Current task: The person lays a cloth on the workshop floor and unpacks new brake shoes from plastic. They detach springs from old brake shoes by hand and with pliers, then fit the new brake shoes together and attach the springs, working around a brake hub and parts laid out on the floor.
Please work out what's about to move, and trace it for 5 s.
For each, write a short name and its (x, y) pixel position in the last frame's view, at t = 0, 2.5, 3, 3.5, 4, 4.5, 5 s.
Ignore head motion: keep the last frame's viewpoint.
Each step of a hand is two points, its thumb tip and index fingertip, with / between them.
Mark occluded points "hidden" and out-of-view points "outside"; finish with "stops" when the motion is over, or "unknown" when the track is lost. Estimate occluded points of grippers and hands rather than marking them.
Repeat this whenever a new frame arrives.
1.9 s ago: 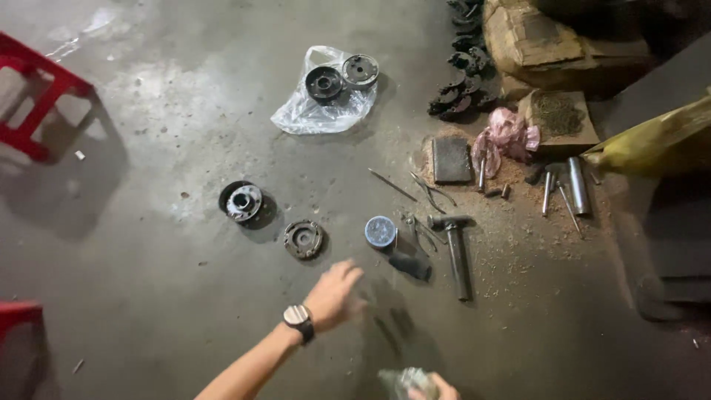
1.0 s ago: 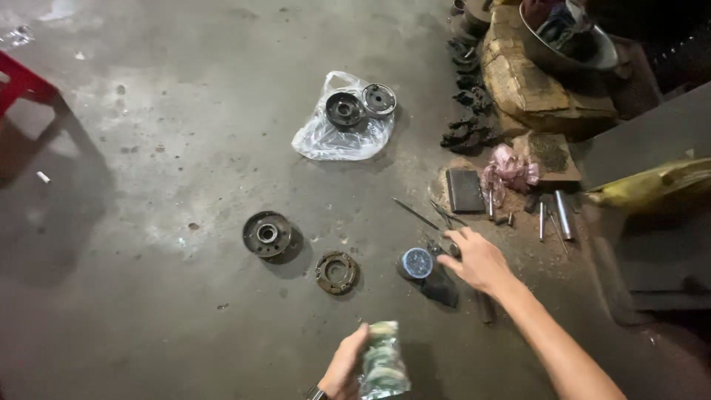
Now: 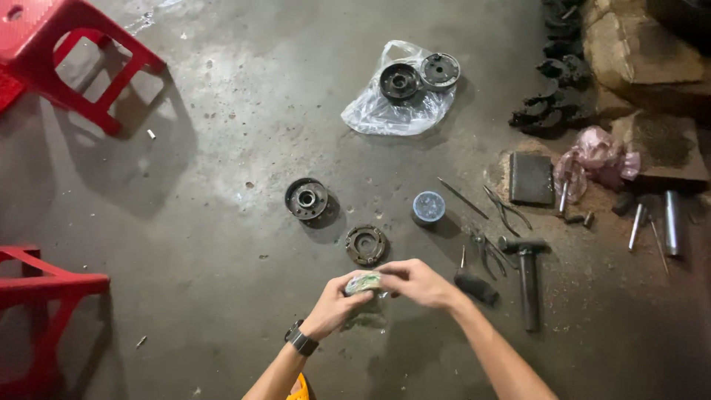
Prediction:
plastic packet of new brake shoes: (364, 298) hidden (304, 270) stops
left hand: (371, 295)/(377, 278) (437, 172)/(450, 136) (664, 356)/outside (662, 399)/(687, 348) outside (680, 192)/(690, 169) outside

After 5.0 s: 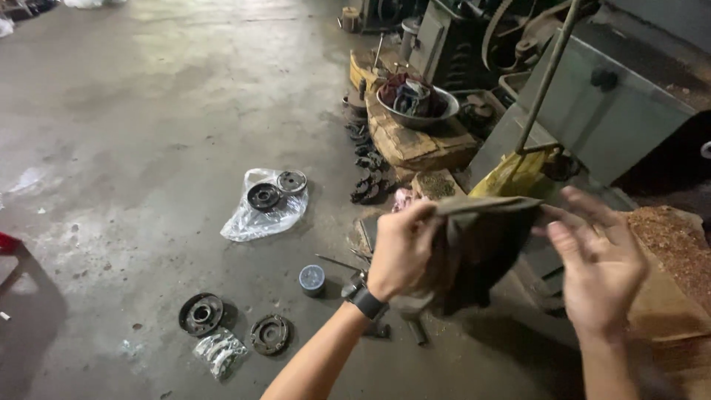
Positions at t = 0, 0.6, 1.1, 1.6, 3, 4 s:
grey-green cloth: (478, 250) (373, 282) (423, 244) (426, 275) (413, 244) (378, 288)
left hand: (436, 218)/(440, 206) (380, 204)/(392, 198) (315, 207)/(305, 187) (311, 230)/(302, 227) (348, 185)/(346, 179) (397, 229)/(400, 217)
right hand: (550, 230)/(566, 207) (400, 280)/(398, 288) (550, 244)/(548, 237) (539, 226)/(539, 227) (516, 245)/(515, 242) (404, 293)/(402, 264)

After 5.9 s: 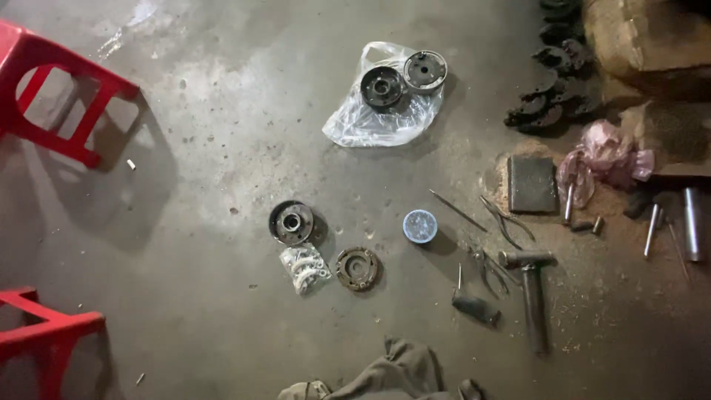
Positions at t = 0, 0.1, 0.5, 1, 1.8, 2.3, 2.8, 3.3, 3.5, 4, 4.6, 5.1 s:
grey-green cloth: (389, 380) (389, 395) (368, 399) outside stops
old round brake shoe assembly: (358, 269) (358, 269) (358, 269) (358, 269) (371, 287) (374, 299) (377, 299) (378, 300) (377, 300) (378, 300) (378, 286) (386, 302)
black electric screwdriver: (475, 308) (475, 308) (475, 308) (475, 308) (455, 314) (414, 323) (402, 306) (404, 307) (404, 308) (406, 307) (424, 280) (410, 304)

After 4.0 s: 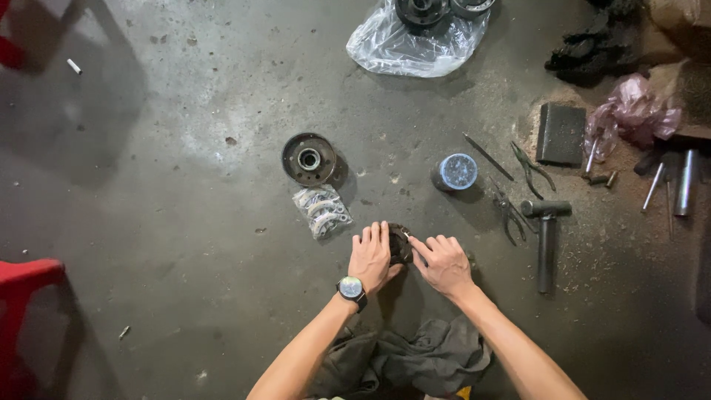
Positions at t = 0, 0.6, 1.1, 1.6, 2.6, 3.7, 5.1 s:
old round brake shoe assembly: (393, 244) (394, 231) (400, 245) (399, 251) (399, 256) (398, 242) (410, 244)
black electric screwdriver: (427, 253) (444, 225) (425, 248) (433, 245) (431, 245) (440, 259) (454, 234)
left hand: (398, 267)/(382, 220) (397, 229)/(393, 222) (391, 230)/(394, 221) (395, 248)/(400, 239) (396, 243)/(397, 237) (401, 267)/(392, 220) (405, 228)/(400, 223)
right hand: (415, 251)/(413, 237) (430, 247)/(410, 234) (418, 235)/(410, 235) (424, 240)/(427, 240) (423, 241)/(425, 242) (421, 257)/(420, 241) (428, 245)/(419, 230)

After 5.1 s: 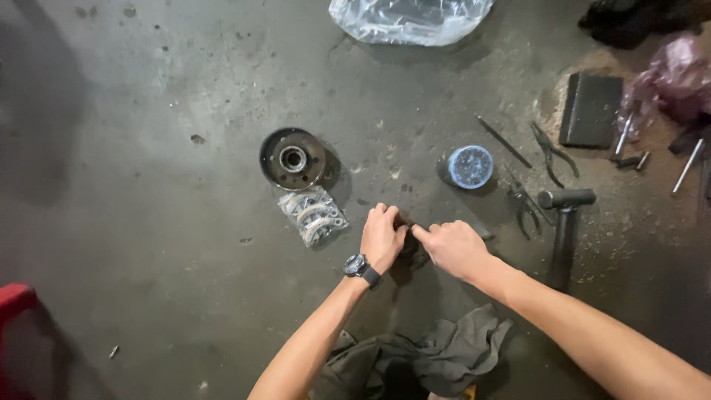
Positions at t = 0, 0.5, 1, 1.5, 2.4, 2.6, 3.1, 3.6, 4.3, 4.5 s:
black electric screwdriver: (455, 233) (442, 247) (439, 250) (440, 247) (440, 260) (443, 260) (457, 238) (441, 233) (471, 250) (481, 262)
left hand: (403, 227)/(396, 221) (403, 233)/(402, 227) (397, 242)/(398, 237) (387, 215)/(390, 194) (397, 272)/(390, 221) (396, 272)/(391, 223) (407, 260)/(391, 227) (403, 222)/(397, 215) (392, 239)/(397, 232) (394, 239)/(399, 231)
right hand: (428, 245)/(417, 228) (431, 233)/(426, 236) (427, 243)/(434, 243) (429, 240)/(436, 238) (419, 256)/(420, 240) (418, 253)/(418, 238) (421, 246)/(416, 231) (422, 238)/(422, 231) (443, 247)/(461, 226) (477, 247)/(489, 232)

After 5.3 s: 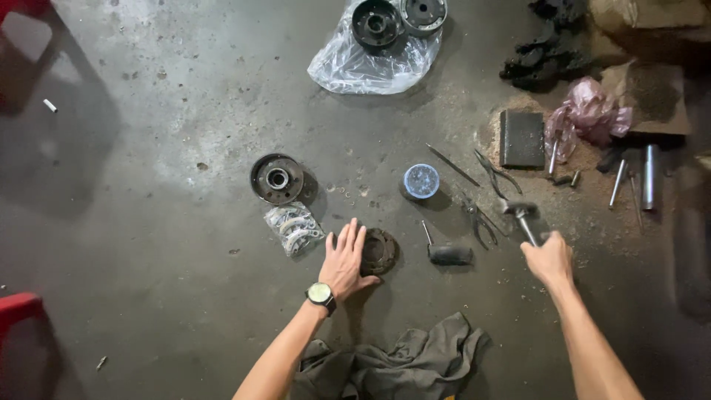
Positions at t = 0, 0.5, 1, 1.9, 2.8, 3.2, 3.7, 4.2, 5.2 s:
old round brake shoe assembly: (374, 251) (368, 253) (362, 261) (360, 255) (358, 254) (358, 252) (361, 243) (358, 242) (365, 247)
metal hammer: (528, 230) (400, 274) (390, 265) (410, 262) (384, 267) (380, 272) (522, 282) (530, 309) (530, 309)
left hand: (378, 283)/(360, 226) (374, 277)/(352, 227) (365, 288)/(344, 235) (337, 196)/(328, 189) (364, 278)/(347, 226) (375, 267)/(350, 211) (367, 272)/(362, 230) (350, 234)/(340, 224) (354, 243)/(361, 243)
right hand: (528, 248)/(543, 241) (400, 295)/(408, 262) (393, 284)/(398, 256) (408, 278)/(414, 255) (385, 289)/(391, 260) (380, 287)/(387, 259) (506, 288)/(526, 280) (436, 277)/(442, 264) (387, 243)/(369, 242)

